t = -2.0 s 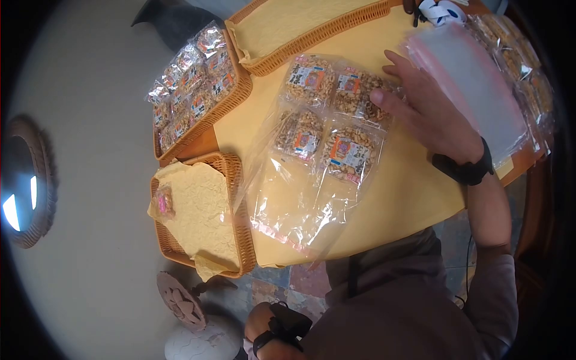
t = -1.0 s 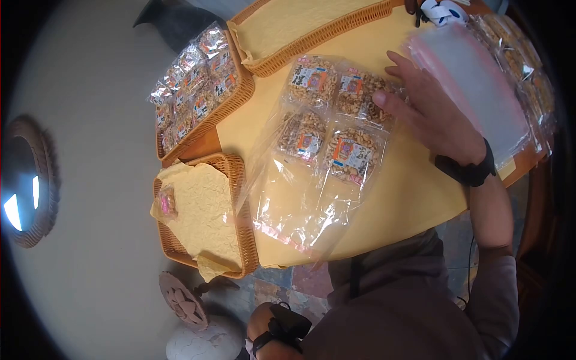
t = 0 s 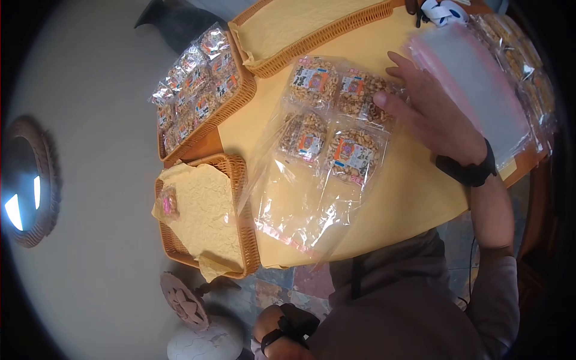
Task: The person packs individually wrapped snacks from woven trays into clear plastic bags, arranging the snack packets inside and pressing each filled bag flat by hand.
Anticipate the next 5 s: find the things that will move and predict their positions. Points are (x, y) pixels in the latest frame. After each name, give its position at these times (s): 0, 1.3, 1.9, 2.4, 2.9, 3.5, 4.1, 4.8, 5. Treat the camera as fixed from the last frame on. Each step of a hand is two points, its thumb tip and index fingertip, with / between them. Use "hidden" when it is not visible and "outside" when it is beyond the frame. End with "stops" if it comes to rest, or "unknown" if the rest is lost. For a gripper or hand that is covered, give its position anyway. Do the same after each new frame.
clear plastic bag with snack packets: (313, 157) (313, 157) (313, 157) (313, 157) (313, 157) (313, 157) (321, 154) (315, 145) (312, 138)
wrapped nut snack packet: hidden hidden (177, 101) (195, 86) (155, 104) (281, 209) (294, 151) (295, 127) (293, 117)
left hand: outside (155, 306)/(142, 291) (157, 110)/(164, 107) (195, 76)/(193, 87) (157, 105)/(158, 98) (277, 224)/(279, 194) (301, 185)/(293, 143) (283, 159)/(271, 144) (299, 167)/(274, 147)
right hand: (379, 97)/(396, 60) (378, 100)/(392, 62) (388, 99)/(391, 58) (386, 102)/(390, 58) (385, 101)/(390, 62) (378, 99)/(388, 67) (379, 103)/(387, 71) (378, 104)/(388, 81) (379, 104)/(387, 81)

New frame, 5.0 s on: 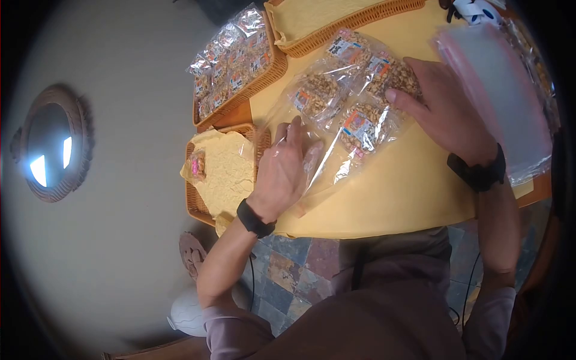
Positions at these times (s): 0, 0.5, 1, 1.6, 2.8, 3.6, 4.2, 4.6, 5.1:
wrapped nut snack packet: (219, 95) (219, 95) (219, 95) (219, 95) (218, 93) (195, 180) (371, 201) stops
left hand: (317, 143)/(296, 122) (323, 121)/(312, 126) (259, 153)/(262, 145) (219, 94)/(218, 102) (213, 93)/(216, 97) (203, 200)/(195, 184) (391, 254)/(377, 206) (387, 250)/(379, 204) (384, 239)/(378, 204)
right hand: (395, 93)/(408, 72) (395, 93)/(409, 71) (394, 93)/(405, 69) (398, 94)/(403, 60) (398, 96)/(406, 61) (391, 94)/(398, 78) (396, 99)/(410, 88) (396, 95)/(412, 89) (395, 95)/(413, 93)

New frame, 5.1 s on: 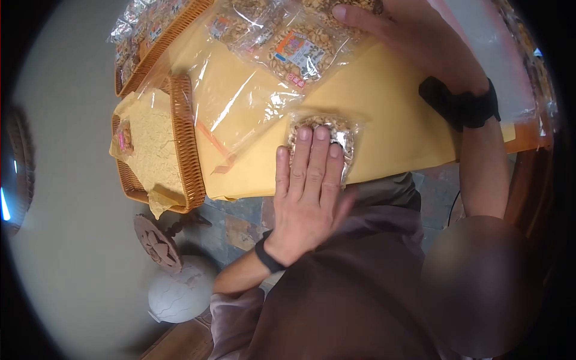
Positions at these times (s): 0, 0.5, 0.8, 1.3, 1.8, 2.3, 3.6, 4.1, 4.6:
wrapped nut snack packet: (322, 146) (311, 169) (321, 143) (337, 145) (332, 155) (337, 151) (340, 139) (366, 144) (365, 128)
left hand: (345, 191)/(334, 147) (316, 183)/(300, 151) (322, 163)/(305, 123) (324, 160)/(314, 123) (295, 130)/(303, 114) (284, 124)/(293, 122) (325, 165)/(317, 140) (352, 180)/(350, 160) (326, 160)/(323, 150)
right hand: (348, 5)/(371, 10) outside outside (367, 155)/(354, 120) (360, 144)/(355, 99) (369, 129)/(370, 99) (390, 147)/(410, 149) (367, 139)/(368, 96) (399, 115)/(406, 91)

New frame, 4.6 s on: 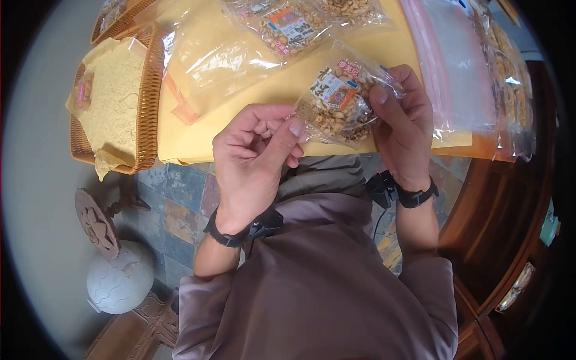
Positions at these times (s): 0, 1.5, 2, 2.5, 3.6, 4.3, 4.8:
wrapped nut snack packet: (344, 97) (346, 98) (352, 96) (350, 104) (153, 67) (275, 25) (290, 28)
left hand: (299, 124)/(296, 115) (319, 134)/(305, 130) (315, 130)/(312, 131) (308, 129)/(312, 132) (154, 74)/(147, 64) (231, 39)/(241, 36) (258, 31)/(254, 45)
right hand: (376, 92)/(384, 76) (376, 67)/(365, 65) (386, 63)/(378, 61) (379, 67)/(371, 69) (233, 161)/(221, 130) (316, 112)/(327, 65) (312, 113)/(321, 66)

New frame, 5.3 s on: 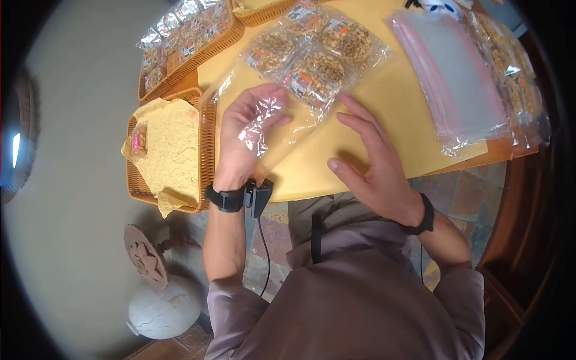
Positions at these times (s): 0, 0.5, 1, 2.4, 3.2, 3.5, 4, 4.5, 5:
clear plastic bag with snack packets: (288, 79) (297, 87) (301, 90) (292, 93) (291, 87) stops
left hand: (278, 102)/(274, 86) (286, 105)/(270, 76) (291, 89)/(269, 76) (284, 89)/(253, 64) (256, 104)/(253, 94) (224, 154)/(227, 142) (166, 70)/(170, 68) (161, 58)/(147, 59) (166, 58)/(154, 73)
right hand: (337, 162)/(341, 115) (283, 35)/outside (279, 56)/(291, 5) (278, 72)/(279, 14) (292, 72)/(287, 6) outside (384, 2)/outside (393, 10)/(382, 9) (388, 12)/(381, 11)

